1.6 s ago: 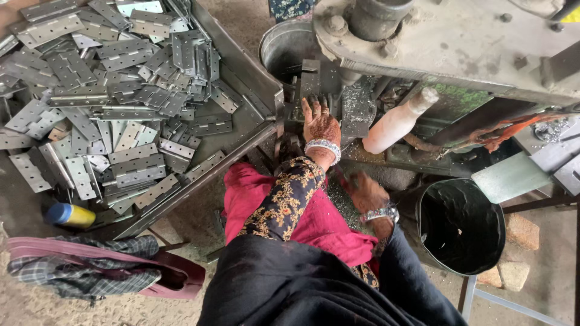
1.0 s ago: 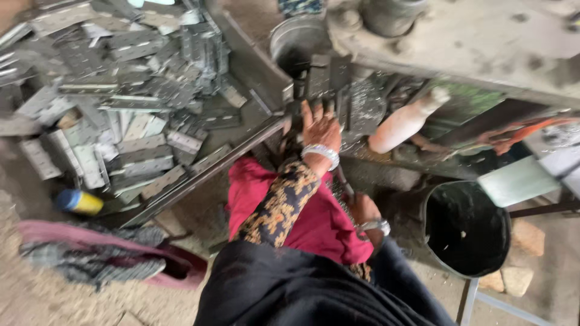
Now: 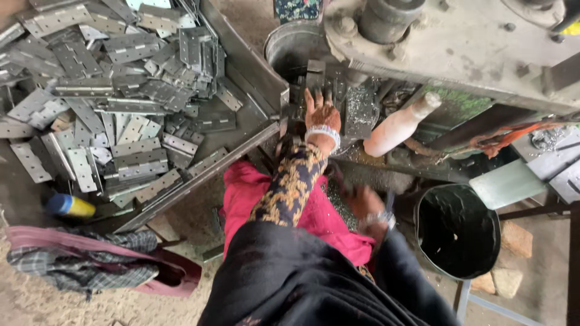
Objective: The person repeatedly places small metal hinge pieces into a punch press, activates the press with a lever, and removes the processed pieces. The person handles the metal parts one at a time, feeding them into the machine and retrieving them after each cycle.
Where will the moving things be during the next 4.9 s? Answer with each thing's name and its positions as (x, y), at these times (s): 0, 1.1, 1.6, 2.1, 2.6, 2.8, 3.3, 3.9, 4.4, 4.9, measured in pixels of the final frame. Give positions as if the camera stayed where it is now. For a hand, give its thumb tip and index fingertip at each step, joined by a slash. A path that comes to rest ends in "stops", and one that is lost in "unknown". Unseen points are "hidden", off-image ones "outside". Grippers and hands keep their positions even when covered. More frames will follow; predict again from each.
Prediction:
steel hinge: (215, 121) (212, 119) (310, 129) (334, 95) (331, 90) (332, 87) (334, 87) (333, 105) (334, 92) (333, 98)
left hand: (331, 115)/(327, 110) (218, 110)/(217, 106) (298, 105)/(302, 98) (332, 133)/(327, 129) (334, 124)/(330, 116) (335, 119)/(331, 108) (330, 116)/(329, 108) (332, 141)/(326, 122) (342, 125)/(340, 122) (340, 121)/(334, 117)
right hand: (340, 191)/(351, 190) (353, 168)/(367, 155) (343, 185)/(355, 173) (337, 188)/(356, 183) (343, 191)/(354, 192) (340, 195)/(351, 196) (341, 195)/(352, 197) (345, 176)/(358, 169) (345, 184)/(356, 175) (343, 182)/(356, 178)

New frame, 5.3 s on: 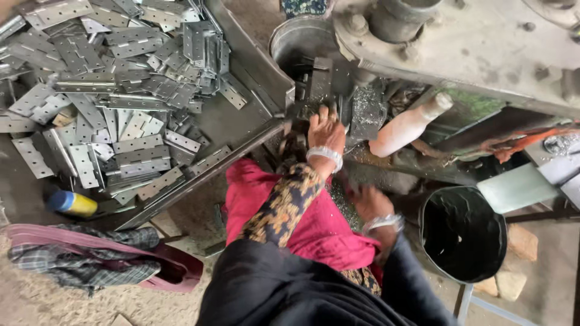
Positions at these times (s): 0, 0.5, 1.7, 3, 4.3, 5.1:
metal press lever: (346, 184) (353, 181) (345, 190) (365, 160) (365, 160) (356, 177)
steel hinge: (233, 93) (233, 93) (233, 93) (240, 101) (310, 167) (336, 104)
left hand: (341, 124)/(335, 121) (338, 123)/(334, 121) (336, 116)/(333, 99) (252, 116)/(254, 78) (306, 176)/(301, 164) (342, 138)/(337, 133)
right hand: (345, 189)/(359, 191) (346, 187)/(361, 191) (343, 200)/(356, 194) (315, 189)/(320, 174) (306, 179)/(308, 177) (362, 184)/(365, 182)

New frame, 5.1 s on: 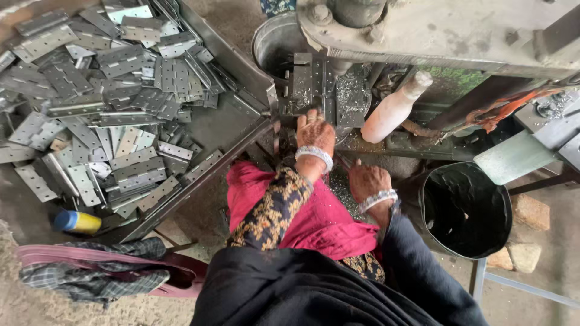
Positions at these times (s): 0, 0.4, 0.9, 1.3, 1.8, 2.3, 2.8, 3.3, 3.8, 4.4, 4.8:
metal press lever: (349, 165) (342, 178) (343, 177) (342, 178) (345, 169) (346, 170) (351, 166) (349, 169) (342, 179) stops
steel hinge: (319, 95) (320, 86) (324, 81) (325, 82) (321, 80) (322, 88) (322, 80) (322, 87) (322, 93) (322, 87) (324, 87)
left hand: (330, 128)/(325, 124) (328, 117)/(322, 106) (325, 113)/(323, 105) (323, 112)/(323, 102) (323, 105)/(321, 94) (328, 121)/(317, 103) (342, 108)/(335, 110) (329, 122)/(322, 117) (330, 121)/(322, 119) (323, 114)/(322, 111) (322, 110)/(320, 100)
right hand: (356, 171)/(359, 169) (340, 188)/(353, 190) (343, 184)/(356, 187) (343, 188)/(355, 187) (345, 187)/(355, 179) (348, 169)/(365, 155) (343, 168)/(355, 160) (342, 174)/(353, 170) (343, 181)/(354, 185) (339, 185)/(351, 187) (337, 185)/(343, 186)

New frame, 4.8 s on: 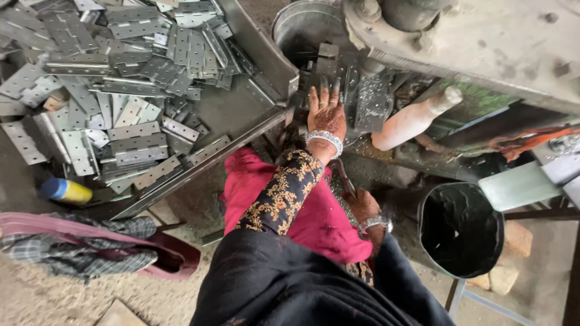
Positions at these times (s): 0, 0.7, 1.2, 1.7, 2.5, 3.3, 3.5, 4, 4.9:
metal press lever: (345, 181) (355, 178) (356, 172) (351, 168) (366, 153) (348, 177) (346, 187) (348, 177) (348, 173)
steel hinge: (208, 151) (208, 151) (232, 112) (226, 107) (309, 156) (343, 82) (345, 81) (345, 78) (346, 83)
left hand: (340, 110)/(338, 99) (254, 136)/(255, 138) (237, 120)/(229, 107) (219, 103)/(216, 101) (307, 148)/(305, 142) (346, 117)/(337, 102) (342, 120)/(337, 112) (339, 115)/(338, 106) (340, 114)/(341, 101)
right hand: (341, 188)/(347, 190) (364, 167)/(392, 151) (366, 159)/(383, 149) (365, 168)/(377, 150) (315, 169)/(318, 151) (350, 185)/(364, 183) (345, 194)/(354, 199) (344, 189)/(358, 189) (351, 184)/(366, 170)

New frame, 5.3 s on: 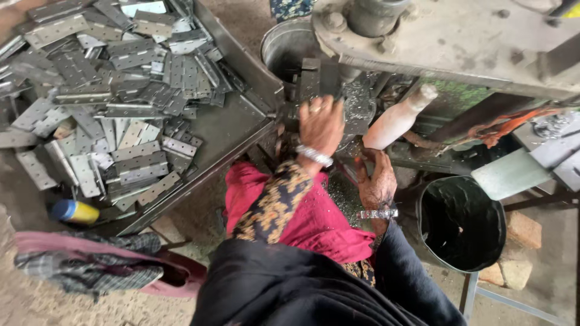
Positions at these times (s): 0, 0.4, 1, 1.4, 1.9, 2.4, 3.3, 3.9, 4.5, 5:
metal press lever: (348, 172) (344, 168) (343, 182) (343, 185) (344, 178) (344, 178) (343, 170) (343, 176) (342, 187) (341, 180)
steel hinge: (330, 86) (327, 103) (329, 92) (330, 93) (331, 85) (287, 128) hidden hidden hidden hidden
steel hinge: (250, 105) (250, 105) (250, 105) (250, 105) (250, 105) (250, 105) (240, 124) (326, 96) (328, 90) (329, 83)
left hand: (341, 118)/(339, 103) (338, 133)/(324, 124) (333, 129)/(328, 130) (331, 121)/(328, 118) (328, 113)/(326, 101) (291, 131)/(291, 125) (240, 131)/(225, 113) (328, 129)/(320, 125) (336, 125)/(326, 116) (329, 122)/(327, 118)
right hand: (358, 162)/(368, 150) (349, 166)/(361, 153) (341, 178)/(351, 180) (339, 194)/(351, 193) (339, 184)/(352, 185) (350, 189)/(360, 173) (348, 188)/(359, 178) (341, 192)/(354, 180) (335, 193)/(350, 197) (346, 192)/(357, 188)

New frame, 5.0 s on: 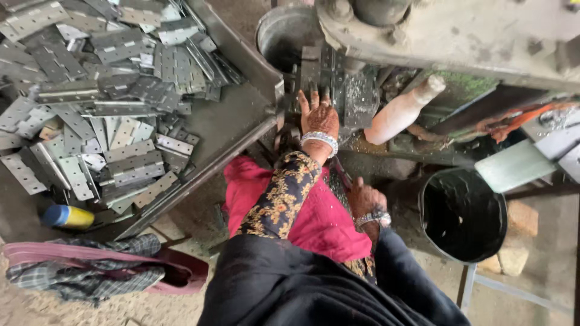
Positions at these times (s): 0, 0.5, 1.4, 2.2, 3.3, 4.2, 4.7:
metal press lever: (343, 175) (342, 170) (358, 159) (342, 180) (340, 171) (350, 150) (346, 164)
steel hinge: (330, 74) (332, 78) (333, 76) (329, 93) (332, 80) hidden hidden
steel hinge: (203, 62) (203, 62) (203, 62) (203, 62) (203, 62) (203, 62) (235, 115)
left hand: (331, 115)/(327, 111) (331, 107)/(327, 101) (347, 112)/(345, 99) (337, 119)/(326, 110) (329, 109)/(327, 99) (230, 74)/(201, 65) (217, 115)/(212, 109)
right hand: (348, 187)/(359, 183) (354, 184)/(361, 173) (353, 162)/(360, 158) (349, 188)/(355, 187) (347, 183)/(358, 178) (361, 165)/(366, 158) (353, 179)/(360, 168)

